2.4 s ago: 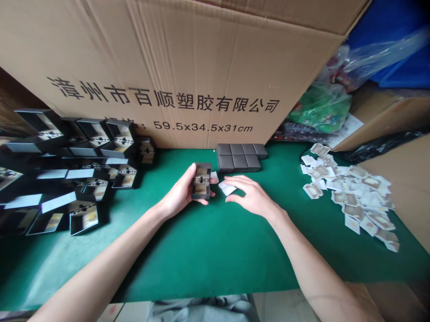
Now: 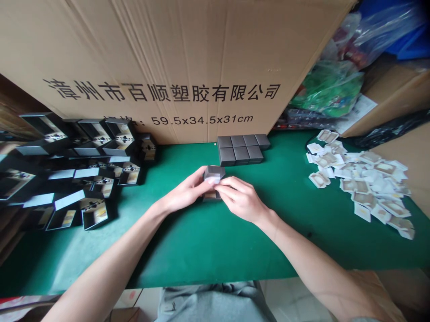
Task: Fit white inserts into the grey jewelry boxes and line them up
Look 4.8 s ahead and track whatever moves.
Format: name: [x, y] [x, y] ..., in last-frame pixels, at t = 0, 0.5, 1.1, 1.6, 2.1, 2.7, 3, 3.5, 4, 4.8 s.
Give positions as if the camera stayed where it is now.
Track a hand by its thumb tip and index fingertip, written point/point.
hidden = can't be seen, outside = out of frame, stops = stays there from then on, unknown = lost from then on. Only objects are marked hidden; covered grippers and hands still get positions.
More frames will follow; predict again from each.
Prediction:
left hand: [214, 180]/[220, 174] [214, 186]/[221, 170] [218, 189]/[220, 177] [217, 189]/[221, 177] [217, 190]/[222, 177] [216, 191]/[221, 172] [216, 188]/[221, 173] [216, 187]/[221, 172] [211, 185]/[218, 170] [212, 184]/[218, 171]
right hand: [222, 190]/[212, 191] [223, 192]/[212, 188] [226, 193]/[215, 192] [225, 194]/[214, 192] [222, 198]/[214, 194] [222, 199]/[213, 195] [219, 203]/[207, 194] [217, 198]/[207, 192] [216, 196]/[209, 190] [210, 199]/[204, 181]

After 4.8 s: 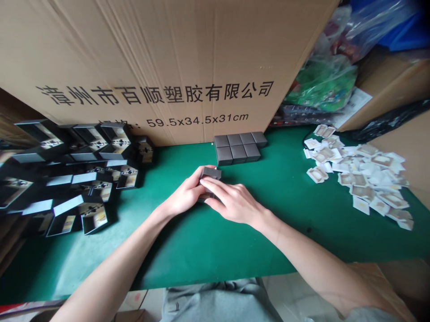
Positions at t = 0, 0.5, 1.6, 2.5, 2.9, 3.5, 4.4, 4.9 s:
grey hinged jewelry box: [210, 182] [208, 181] [199, 176] [215, 192] [213, 178] [217, 182] stops
white box insert: [206, 183] hidden [199, 175] [209, 177] [214, 179] [215, 183] stops
left hand: [210, 184]/[216, 171] [209, 186]/[215, 170] [210, 179]/[205, 165] [216, 196]/[221, 165] [207, 181]/[212, 170] [207, 185]/[216, 174] [206, 186]/[216, 178] [206, 186]/[217, 177]
right hand: [208, 199]/[201, 181] [208, 198]/[202, 178] [218, 192]/[220, 197] [217, 188]/[212, 177] [225, 182]/[218, 164] [224, 181]/[214, 174] [224, 184]/[213, 174] [222, 184]/[212, 172]

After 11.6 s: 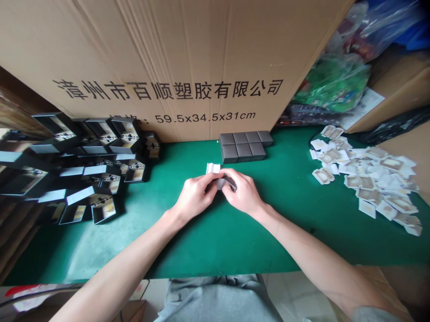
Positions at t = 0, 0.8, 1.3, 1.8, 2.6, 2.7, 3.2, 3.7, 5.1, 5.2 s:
right hand: [227, 184]/[218, 174] [225, 184]/[217, 170] [226, 183]/[216, 168] [226, 183]/[217, 168] [226, 183]/[219, 164] [226, 183]/[219, 164] [225, 181]/[217, 167] [224, 181]/[216, 168] [227, 183]/[218, 172] [227, 183]/[218, 173]

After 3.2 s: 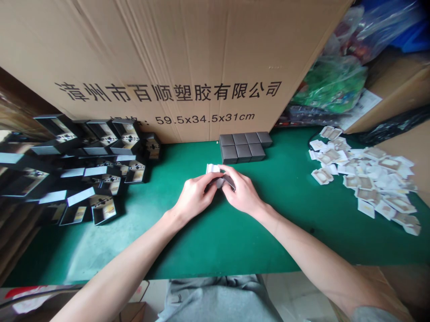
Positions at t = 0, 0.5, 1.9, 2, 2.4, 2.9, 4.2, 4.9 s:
right hand: [224, 182]/[217, 167] [224, 182]/[215, 169] [227, 184]/[218, 173] [227, 184]/[217, 173] [227, 184]/[218, 174] [227, 184]/[217, 175] [262, 158]/[255, 154] [296, 157]/[300, 149]

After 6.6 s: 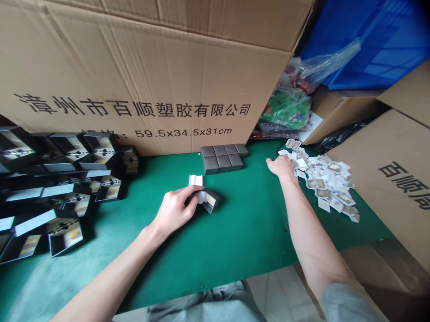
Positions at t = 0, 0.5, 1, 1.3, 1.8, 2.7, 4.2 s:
grey hinged jewelry box: [205, 199] [205, 199] [205, 199] [206, 200] [201, 193] stops
white box insert: [201, 197] [201, 197] [201, 198] [202, 198] [196, 192] stops
handful of white inserts: [285, 166] [282, 168] [286, 167] [252, 178] [224, 190] [222, 190] [216, 188]
left hand: [194, 196]/[202, 190] [194, 196]/[203, 190] [194, 197]/[203, 191] [193, 197]/[203, 191] [187, 190]/[196, 185] [186, 191]/[195, 184] [185, 189]/[193, 182]
right hand: [269, 159]/[277, 159] [269, 159]/[273, 157] [278, 150]/[282, 147] [245, 169]/[243, 174] [220, 172]/[217, 182] [230, 179]/[224, 181] [221, 195]/[210, 178]

